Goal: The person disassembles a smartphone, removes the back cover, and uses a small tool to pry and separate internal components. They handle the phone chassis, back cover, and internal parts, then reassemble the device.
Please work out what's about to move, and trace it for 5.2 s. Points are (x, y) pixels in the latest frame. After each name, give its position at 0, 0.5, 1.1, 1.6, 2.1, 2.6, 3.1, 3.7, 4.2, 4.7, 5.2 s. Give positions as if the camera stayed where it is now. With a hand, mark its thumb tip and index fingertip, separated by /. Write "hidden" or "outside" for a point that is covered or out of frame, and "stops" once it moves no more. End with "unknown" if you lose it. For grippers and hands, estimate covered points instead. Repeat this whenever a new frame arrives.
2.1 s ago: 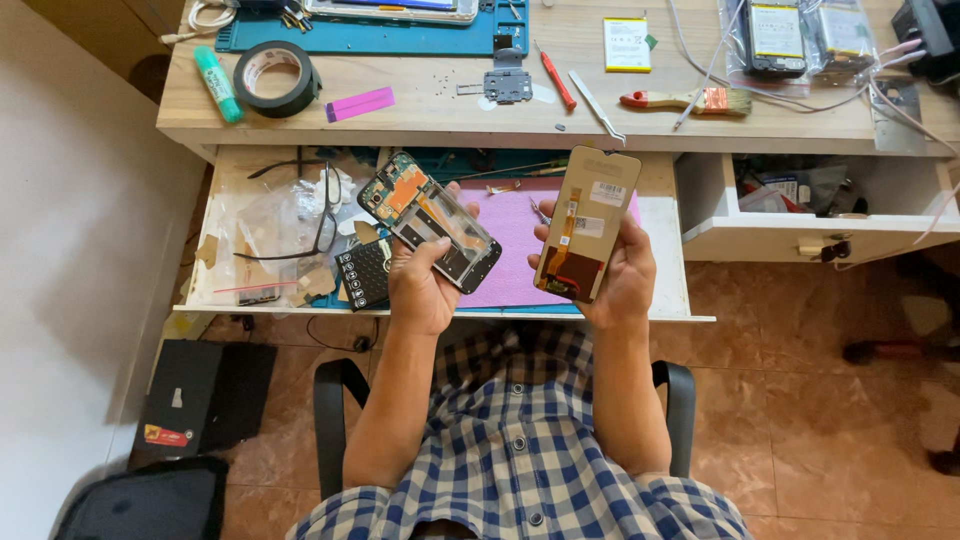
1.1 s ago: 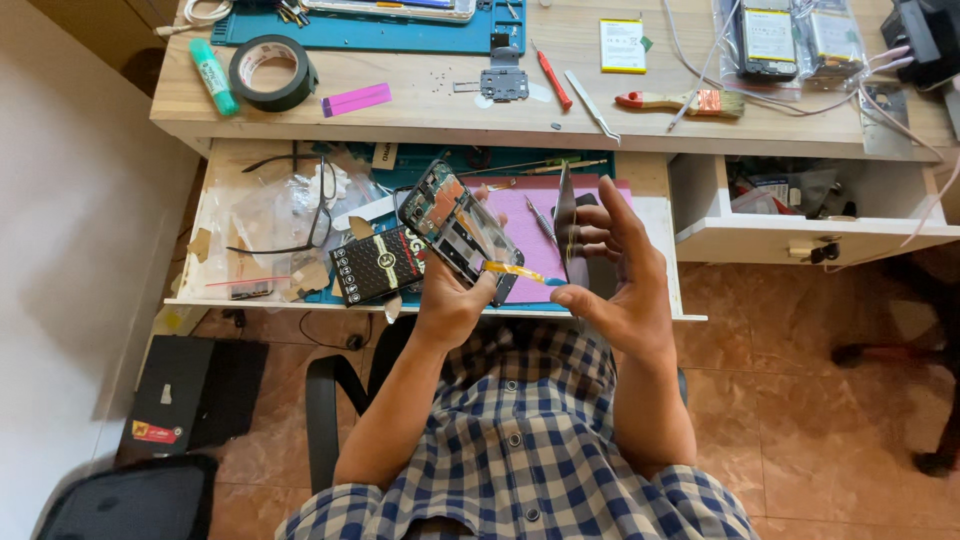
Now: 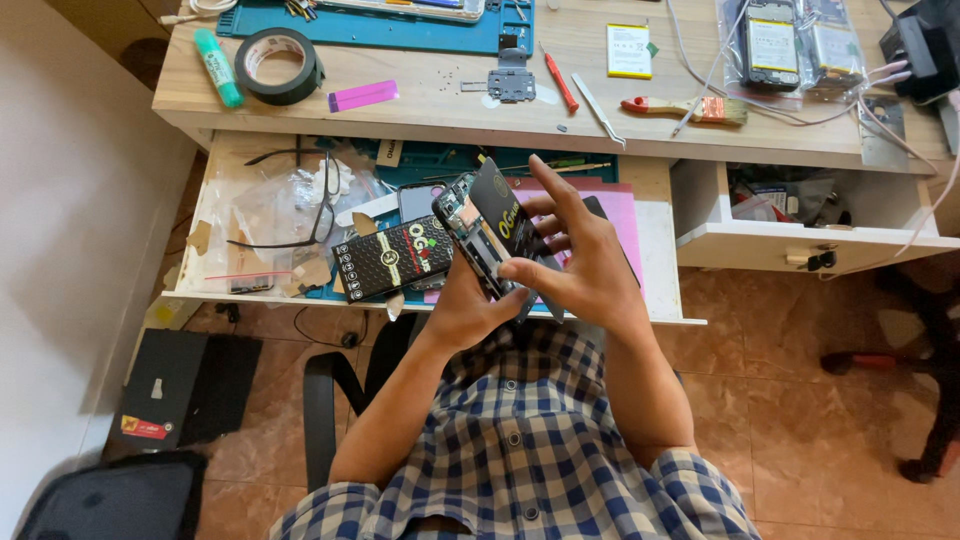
open smartphone chassis: (475, 243) (470, 246) (475, 257) (469, 247) (470, 252) (481, 254) (446, 259) (458, 253) stops
replacement display panel with flex cable: (510, 228) (498, 234) (496, 237) (498, 232) (530, 221) (689, 162) (662, 207) (659, 220) (658, 233) (596, 235) (542, 241)
left hand: (528, 300)/(502, 229) (538, 304)/(505, 224) (544, 313)/(509, 208) (489, 282)/(467, 241) (464, 276)/(484, 237) (443, 235)/(475, 237) (426, 232)/(461, 208) (406, 250)/(478, 215) (394, 244)/(478, 208) (429, 282)/(473, 240) (441, 288)/(473, 253)
right hand: (503, 277)/(540, 166) (495, 281)/(522, 167) (494, 280)/(522, 172) (488, 272)/(526, 175) (521, 249)/(561, 163) (690, 199)/(740, 125) (673, 234)/(703, 169) (658, 263)/(709, 185) (649, 289)/(710, 193) (577, 279)/(644, 192) (530, 295)/(583, 191)

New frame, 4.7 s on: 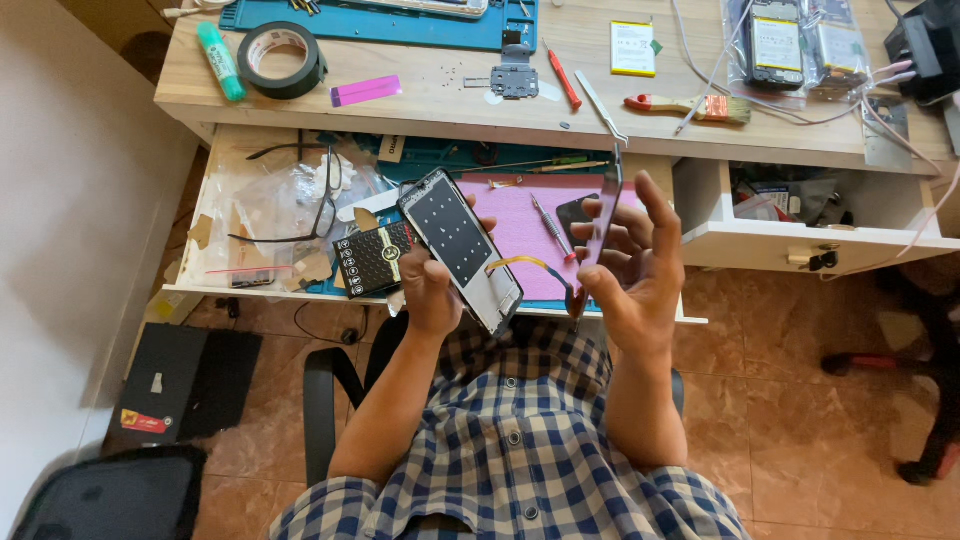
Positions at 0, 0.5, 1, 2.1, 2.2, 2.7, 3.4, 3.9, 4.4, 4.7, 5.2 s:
open smartphone chassis: (461, 249) (457, 249) (461, 247) (469, 254) (469, 254) (465, 252) (465, 214) (510, 183) (469, 221) (499, 252) (511, 265)
replacement display panel with flex cable: (600, 233) (546, 238) (493, 231) (478, 251) (478, 251) (468, 245) (465, 205) hidden hidden hidden hidden
left hand: (432, 278)/(476, 237) (445, 284)/(476, 249) (460, 289)/(449, 243) (492, 282)/(477, 210) (490, 281)/(475, 209) (450, 248)/(465, 202) (441, 189)/(463, 169) (434, 196)/(469, 181) (414, 213)/(505, 196) (453, 231)/(521, 227) (487, 246)/(537, 240)
right hand: (581, 276)/(649, 189) (534, 292)/(588, 188) (482, 281)/(528, 172) (465, 305)/(478, 224) (463, 305)/(476, 224) (533, 268)/(497, 203) (514, 268)/(515, 245) (570, 242)/(563, 230) (532, 266)/(544, 235) (525, 257)/(527, 242) (513, 246)/(519, 244)

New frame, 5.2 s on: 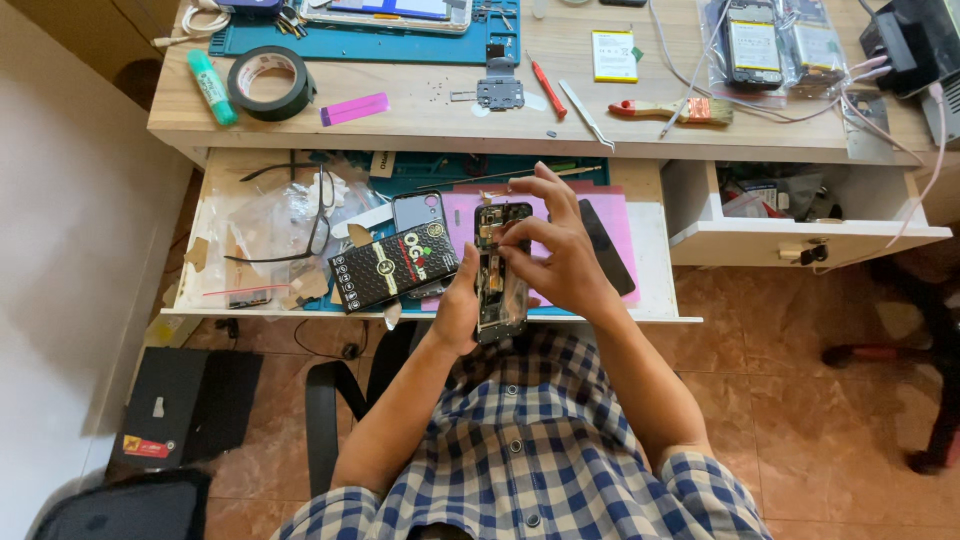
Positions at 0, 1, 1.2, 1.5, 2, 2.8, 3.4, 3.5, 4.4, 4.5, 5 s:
open smartphone chassis: (501, 273) (506, 282) (506, 283) (509, 291) (508, 295) (506, 289) (485, 252) stops
left hand: (475, 255)/(526, 247) (480, 257)/(538, 255) (483, 259)/(538, 256) (495, 270)/(547, 280) (496, 275)/(545, 289) (488, 257)/(550, 278) (447, 231)/(508, 237) (438, 231)/(505, 234) (432, 222)/(514, 227) (435, 225)/(514, 232) (434, 215)/(497, 238)
right hand: (502, 254)/(507, 252) (508, 293)/(510, 255) (502, 291)/(513, 265) (508, 297)/(517, 280) (512, 295)/(520, 284) (516, 274)/(493, 235) (499, 280)/(501, 269) (491, 311)/(494, 293) (486, 331)/(476, 278) (487, 328)/(475, 270) (475, 317)/(469, 258)

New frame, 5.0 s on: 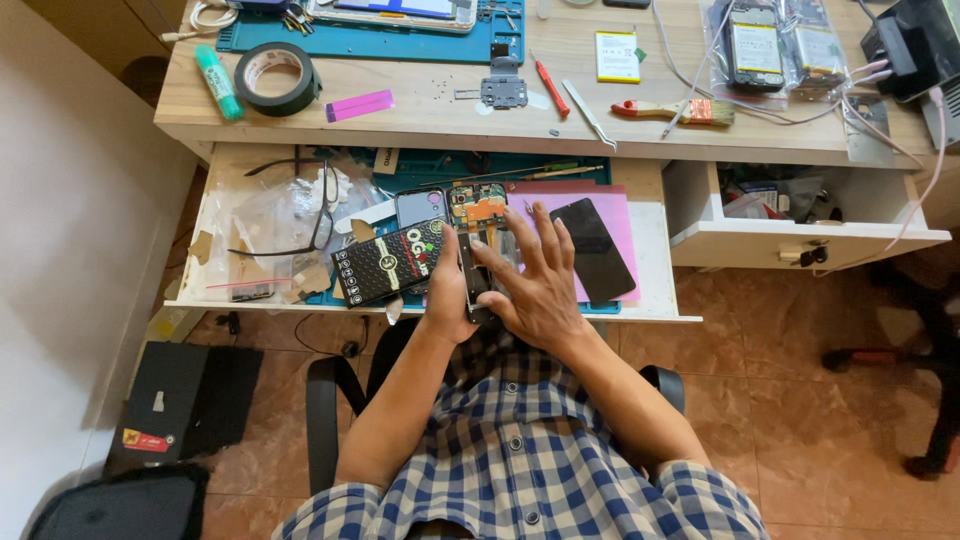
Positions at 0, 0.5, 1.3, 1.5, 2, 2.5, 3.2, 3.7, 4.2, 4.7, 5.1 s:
open smartphone chassis: (485, 251) (485, 255) (485, 253) (486, 251) (492, 254) (489, 254) (483, 250) (490, 252) (435, 240) (443, 224) (443, 220)
left hand: (440, 212)/(501, 235) (448, 221)/(506, 234) (443, 227)/(510, 229) (443, 234)/(484, 231) (487, 259)/(489, 239) (483, 259)/(483, 240) (480, 244)/(481, 234) (488, 250)/(487, 242) (427, 236)/(423, 223) (431, 218)/(436, 214) (433, 214)/(436, 210)
right hand: (479, 313)/(473, 255) (466, 316)/(474, 257) (489, 285)/(513, 222) (517, 274)/(534, 222) (521, 277)/(526, 231) (514, 282)/(520, 232) (497, 288)/(532, 213) (483, 278)/(505, 216) (638, 173)/(639, 156) (612, 56)/(652, 36) (595, 59)/outside

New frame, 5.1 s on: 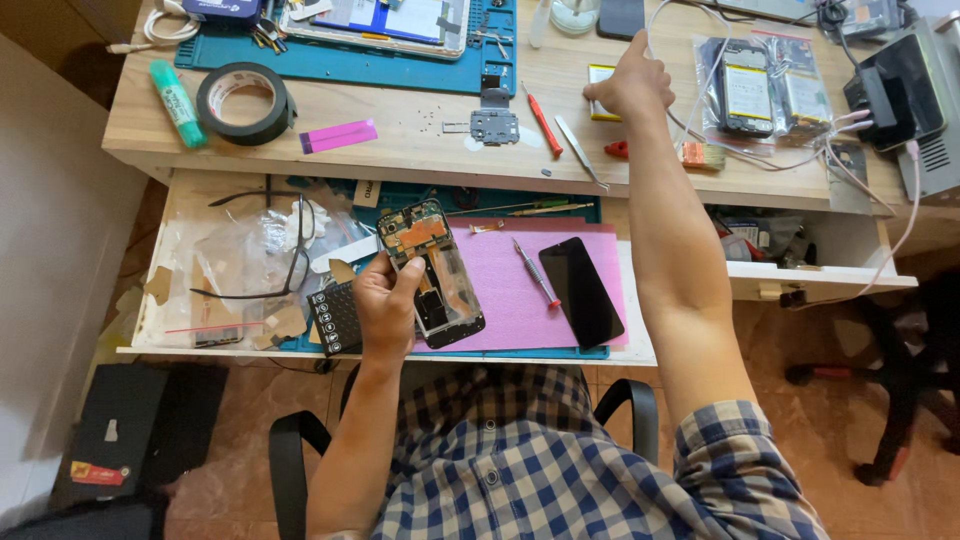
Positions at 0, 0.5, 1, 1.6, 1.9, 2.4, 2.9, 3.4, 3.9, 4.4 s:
open smartphone chassis: (430, 273) (442, 264) (437, 278) (448, 279) (448, 287) (439, 277) (428, 281) (431, 277) (439, 281) (443, 286)
white phone battery with yellow edges: (606, 91) (600, 87) (618, 108) (612, 125) stops
left hand: (419, 267)/(423, 262) (432, 260)/(437, 250) (424, 274)/(428, 257) (441, 272)/(445, 278) (437, 280)/(445, 291) (434, 282)/(438, 295) (419, 274)/(426, 280) (424, 273)/(421, 258) (432, 278)/(430, 267) (434, 281)/(436, 268)
right hand: (588, 97)/(649, 40) (608, 85)/(611, 78) (619, 96)/(642, 85) (485, 279)/(469, 251) (480, 277)/(479, 272) (467, 302)/(472, 312) (496, 299)/(481, 264) (438, 391)/(444, 327) (435, 392)/(442, 311) (437, 394)/(433, 316)

